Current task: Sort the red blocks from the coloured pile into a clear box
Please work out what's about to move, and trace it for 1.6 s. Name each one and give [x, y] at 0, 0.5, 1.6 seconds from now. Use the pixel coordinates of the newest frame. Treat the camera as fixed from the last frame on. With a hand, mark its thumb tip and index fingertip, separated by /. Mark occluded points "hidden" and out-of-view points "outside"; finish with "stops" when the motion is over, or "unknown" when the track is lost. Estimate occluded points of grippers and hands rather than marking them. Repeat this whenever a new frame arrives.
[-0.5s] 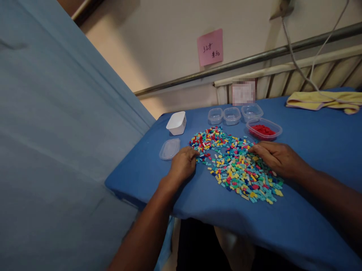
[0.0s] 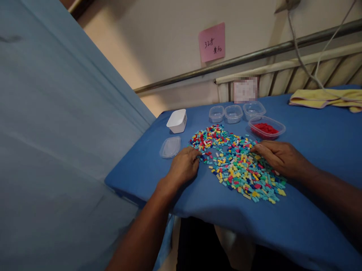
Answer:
left hand: [198, 159]/[204, 157] [203, 160]/[205, 160] [209, 151]/[212, 152]

